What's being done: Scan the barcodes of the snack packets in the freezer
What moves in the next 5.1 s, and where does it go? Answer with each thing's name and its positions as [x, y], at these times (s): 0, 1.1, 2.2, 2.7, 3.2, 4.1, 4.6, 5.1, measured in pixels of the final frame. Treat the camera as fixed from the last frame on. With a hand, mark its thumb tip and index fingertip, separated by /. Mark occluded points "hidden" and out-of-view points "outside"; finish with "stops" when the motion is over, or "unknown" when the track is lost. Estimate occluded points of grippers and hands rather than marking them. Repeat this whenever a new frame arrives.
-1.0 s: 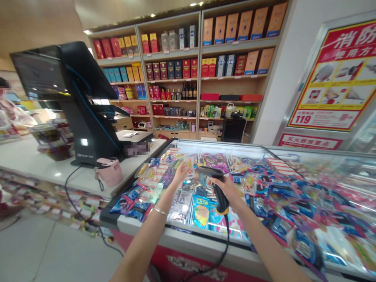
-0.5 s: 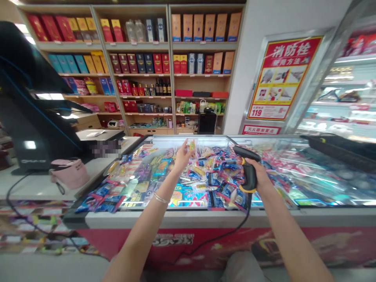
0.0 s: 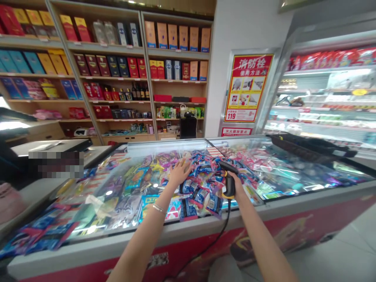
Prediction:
black and yellow barcode scanner: [229, 178] [205, 180] [131, 203] [131, 203] [140, 202] [167, 185] stops
clear yellow snack packet: hidden hidden [81, 182] [77, 183] [104, 175] [133, 174] [147, 174] [146, 173]
left hand: [192, 168]/[191, 163] [120, 167]/[121, 165] [74, 190]/[79, 183] [74, 186]/[81, 182] [108, 175]/[110, 176] unknown
right hand: [228, 172]/[223, 173] [197, 174]/[199, 174] [124, 199]/[124, 203] [124, 200]/[124, 202] [128, 199]/[132, 200] [161, 182]/[161, 185] stops

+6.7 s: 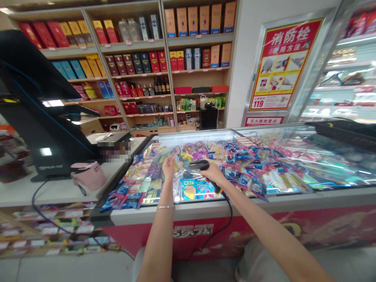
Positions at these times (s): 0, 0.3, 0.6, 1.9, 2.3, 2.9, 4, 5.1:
black and yellow barcode scanner: [204, 169] [200, 172] [197, 174] [278, 168] [278, 166] [200, 159] [183, 171] [187, 169]
clear yellow snack packet: [176, 162] [177, 163] [175, 165] [228, 148] hidden hidden hidden hidden
clear yellow snack packet: hidden hidden hidden hidden hidden hidden [146, 162] [169, 164]
left hand: [174, 158]/[174, 157] [174, 158]/[175, 158] [173, 159]/[174, 159] [242, 148]/[237, 144] [241, 147]/[236, 142] [155, 156]/[151, 150] [148, 167]/[145, 162] [173, 175]/[171, 170]
right hand: [200, 173]/[202, 174] [198, 176]/[200, 180] [197, 179]/[199, 182] [271, 162]/[272, 163] [269, 162]/[272, 163] [193, 156]/[194, 157] [179, 167]/[178, 171] [183, 164]/[182, 167]

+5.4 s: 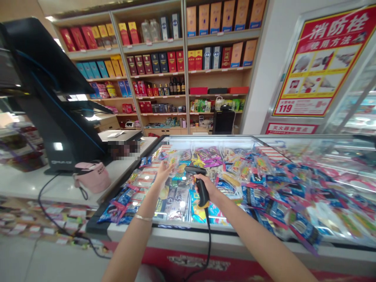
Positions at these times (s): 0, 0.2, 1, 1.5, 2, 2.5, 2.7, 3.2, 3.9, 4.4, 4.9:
black and yellow barcode scanner: [200, 182] [198, 185] [197, 187] [197, 186] [197, 186] [197, 186] [197, 186] [199, 185] [220, 178] [328, 205] [326, 204]
clear yellow snack packet: [172, 160] [173, 160] [176, 164] [176, 164] [176, 164] [174, 161] [174, 160] [173, 162] [179, 160] [244, 160] [252, 161]
left hand: [176, 165]/[173, 165] [178, 164]/[176, 161] [182, 166]/[180, 160] [184, 167]/[181, 160] [183, 165]/[180, 158] [181, 163]/[179, 157] [181, 162]/[179, 158] [179, 162]/[178, 158] [184, 164]/[182, 158] [245, 168]/[250, 158] [262, 173]/[258, 163]
right hand: [195, 175]/[194, 179] [193, 180]/[193, 183] [191, 182]/[193, 187] [190, 182]/[192, 188] [191, 182]/[192, 188] [190, 183]/[191, 187] [190, 182]/[190, 188] [192, 183]/[194, 187] [213, 170]/[214, 174] [319, 193]/[312, 197] [323, 194]/[316, 197]

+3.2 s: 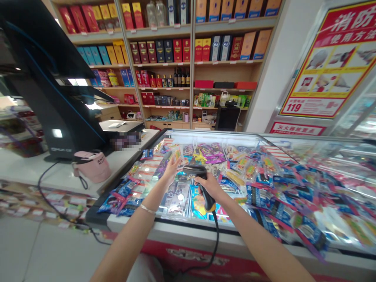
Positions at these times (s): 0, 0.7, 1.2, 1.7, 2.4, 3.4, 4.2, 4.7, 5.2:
black and yellow barcode scanner: [201, 182] [226, 176] [342, 212] [336, 210] [355, 216] [187, 177] [181, 185] [197, 183] [211, 187]
clear yellow snack packet: [176, 156] [182, 154] [252, 158] [259, 160] hidden hidden hidden hidden hidden
clear yellow snack packet: hidden hidden hidden hidden hidden hidden [133, 172] [171, 154] [184, 154]
left hand: [182, 157]/[180, 153] [187, 159]/[184, 153] [252, 167]/[257, 157] [269, 173]/[265, 162] [271, 172]/[267, 161] [138, 166]/[136, 158] [138, 171]/[132, 172] [173, 163]/[170, 153] [189, 158]/[184, 149]
right hand: [195, 179]/[196, 183] [219, 167]/[219, 171] [333, 199]/[324, 202] [334, 200]/[325, 202] [356, 205]/[341, 202] [184, 171]/[181, 174] [179, 177]/[173, 185] [195, 174]/[192, 179] [204, 179]/[202, 183]

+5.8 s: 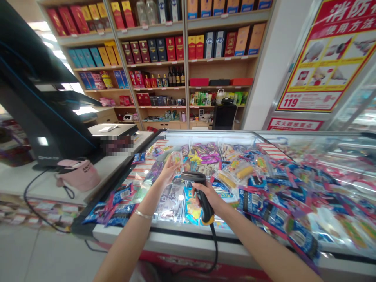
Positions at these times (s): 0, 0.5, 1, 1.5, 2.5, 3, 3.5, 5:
black and yellow barcode scanner: [200, 191] [201, 190] [218, 181] [355, 221] [352, 216] [301, 189] [186, 183] [191, 180]
clear yellow snack packet: [176, 159] [176, 158] [181, 156] [252, 162] [248, 157] hidden hidden hidden
small orange snack packet: hidden hidden hidden hidden hidden hidden [136, 192] [167, 160]
left hand: [181, 162]/[178, 152] [180, 162]/[177, 152] [186, 162]/[185, 153] [253, 163]/[257, 153] [256, 164]/[249, 153] [183, 155]/[177, 147] [136, 190]/[128, 180] [172, 164]/[169, 154]
right hand: [193, 184]/[194, 185] [193, 184]/[194, 186] [215, 172]/[210, 179] [356, 210]/[336, 208] [360, 210]/[348, 211] [298, 184]/[290, 181] [181, 177]/[179, 181] [185, 174]/[185, 176]

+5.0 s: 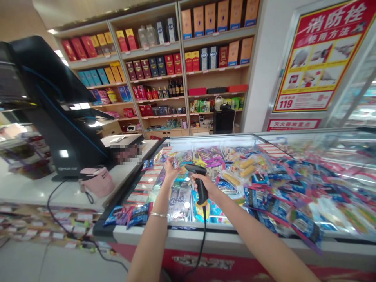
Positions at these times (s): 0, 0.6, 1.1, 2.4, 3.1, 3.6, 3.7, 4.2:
left hand: [180, 168]/[176, 159] [182, 169]/[174, 161] [180, 162]/[178, 166] [176, 163]/[176, 169] [182, 163]/[180, 165] [179, 163]/[175, 167] [178, 163]/[175, 167] [184, 170]/[179, 166]
right hand: [193, 175]/[193, 177] [193, 175]/[194, 176] [193, 176]/[194, 178] [194, 181]/[196, 183] stops

